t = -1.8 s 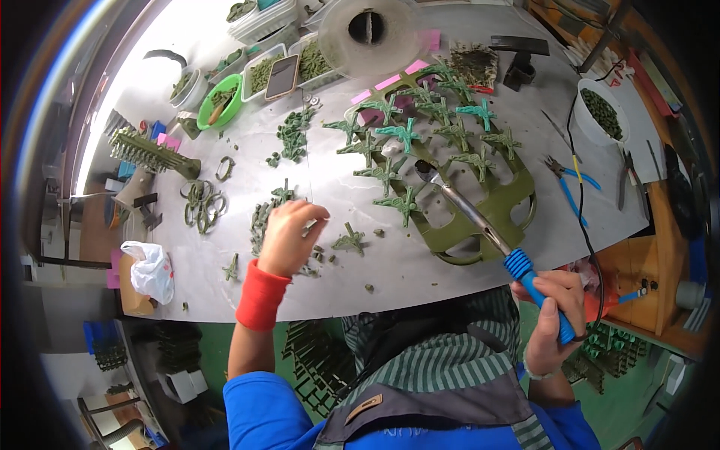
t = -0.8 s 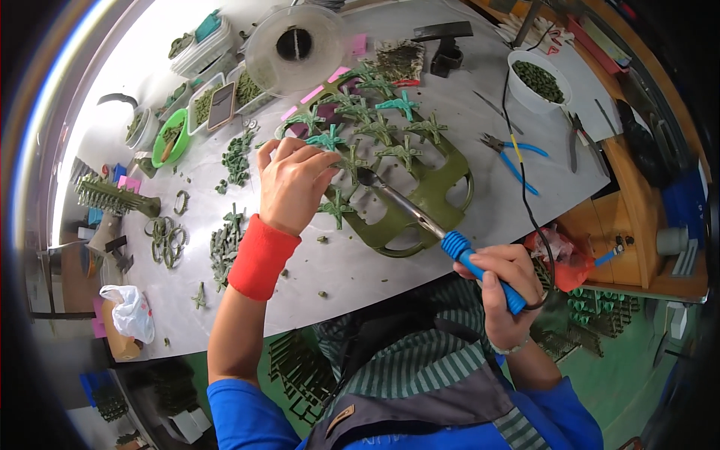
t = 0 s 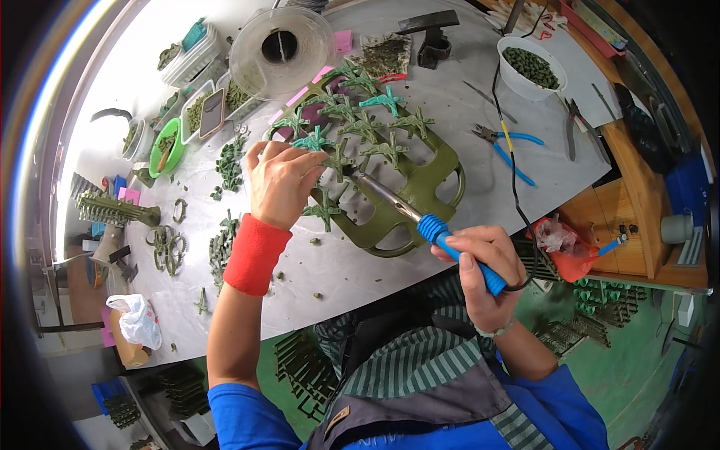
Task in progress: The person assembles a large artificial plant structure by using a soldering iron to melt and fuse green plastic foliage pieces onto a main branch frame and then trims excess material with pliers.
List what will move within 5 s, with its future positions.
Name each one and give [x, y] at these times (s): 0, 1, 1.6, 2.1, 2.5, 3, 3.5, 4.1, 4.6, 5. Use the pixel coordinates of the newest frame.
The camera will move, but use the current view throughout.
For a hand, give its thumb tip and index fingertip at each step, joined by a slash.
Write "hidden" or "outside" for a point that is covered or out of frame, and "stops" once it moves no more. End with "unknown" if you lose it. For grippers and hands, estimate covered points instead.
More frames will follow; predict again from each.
blue-handled soldering iron: [425, 224] [459, 253] [452, 265] [458, 274] [464, 275] [487, 264] [472, 247] [468, 233] [483, 234] [521, 220]
green cross-shaped foliage piece: [202, 303] [202, 303] [202, 303] [213, 312] [198, 296] [354, 195] [360, 185] [360, 183] [362, 182] [357, 185]
left hand: [320, 170]/[323, 158] [172, 233]/[169, 232] [198, 300]/[195, 293] [221, 306]/[221, 295] [201, 302]/[195, 296] [339, 201]/[339, 187] [343, 192]/[345, 178] [341, 191]/[346, 178] [342, 192]/[347, 178] [325, 192]/[328, 169]
right hand: [462, 252]/[454, 240] [532, 281]/[518, 263] [542, 287]/[523, 266] [549, 290]/[531, 269] [541, 297]/[528, 279] [539, 286]/[530, 276] [516, 269]/[506, 258] [511, 252]/[499, 245] [528, 250]/[515, 243] [589, 227]/[570, 223]

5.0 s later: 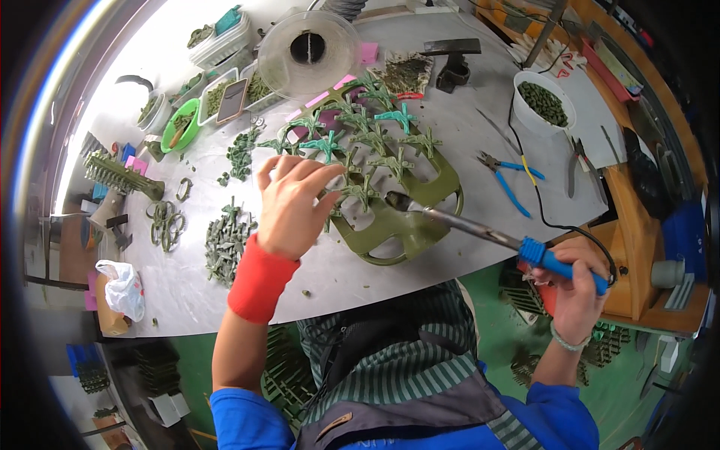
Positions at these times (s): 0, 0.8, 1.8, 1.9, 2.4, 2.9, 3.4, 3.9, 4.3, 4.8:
blue-handled soldering iron: [512, 244] [483, 49] [471, 46] stops
large green branch frame: [374, 171] [376, 177] [352, 193] [350, 190] [324, 176] [399, 133] [374, 183] [368, 178] stops
green cross-shaped foliage piece: [347, 165] [356, 179] [330, 233] [326, 232] [307, 197] hidden hidden hidden hidden hidden
green cross-shaped foliage piece: [363, 192] [373, 206] [344, 269] [340, 268] [329, 231] hidden hidden hidden hidden hidden
left hand: [333, 194]/[339, 173] [366, 276]/[365, 252] [332, 308]/[332, 278] [332, 309]/[326, 278] [340, 301]/[328, 266] [400, 363]/[370, 311] [380, 298]/[386, 274] [374, 273]/[379, 253] [373, 270]/[373, 249] unknown
right hand: [577, 261]/[560, 255] [528, 45]/[518, 46] [541, 140]/[529, 149] [539, 155]/[528, 164] [393, 324]/[395, 259] [424, 329]/[424, 268] [461, 274]/[411, 252] [447, 243]/[398, 239] [436, 239]/[405, 241] [501, 210]/[520, 166]

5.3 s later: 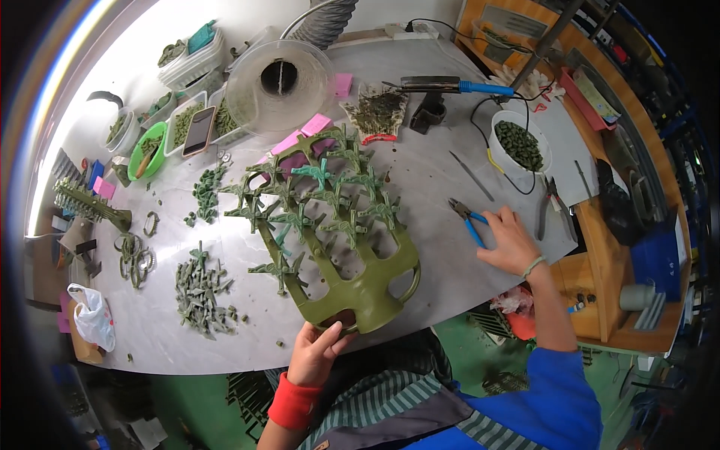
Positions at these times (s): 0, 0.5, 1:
blue-handled cutting pliers: [470, 218] [459, 237] [427, 282]
left hand: [335, 324]/[338, 307] [328, 326]/[333, 309] [292, 339]/[298, 333]
right hand: [484, 248]/[489, 216] [474, 267]/[469, 231] [450, 312]/[440, 269]

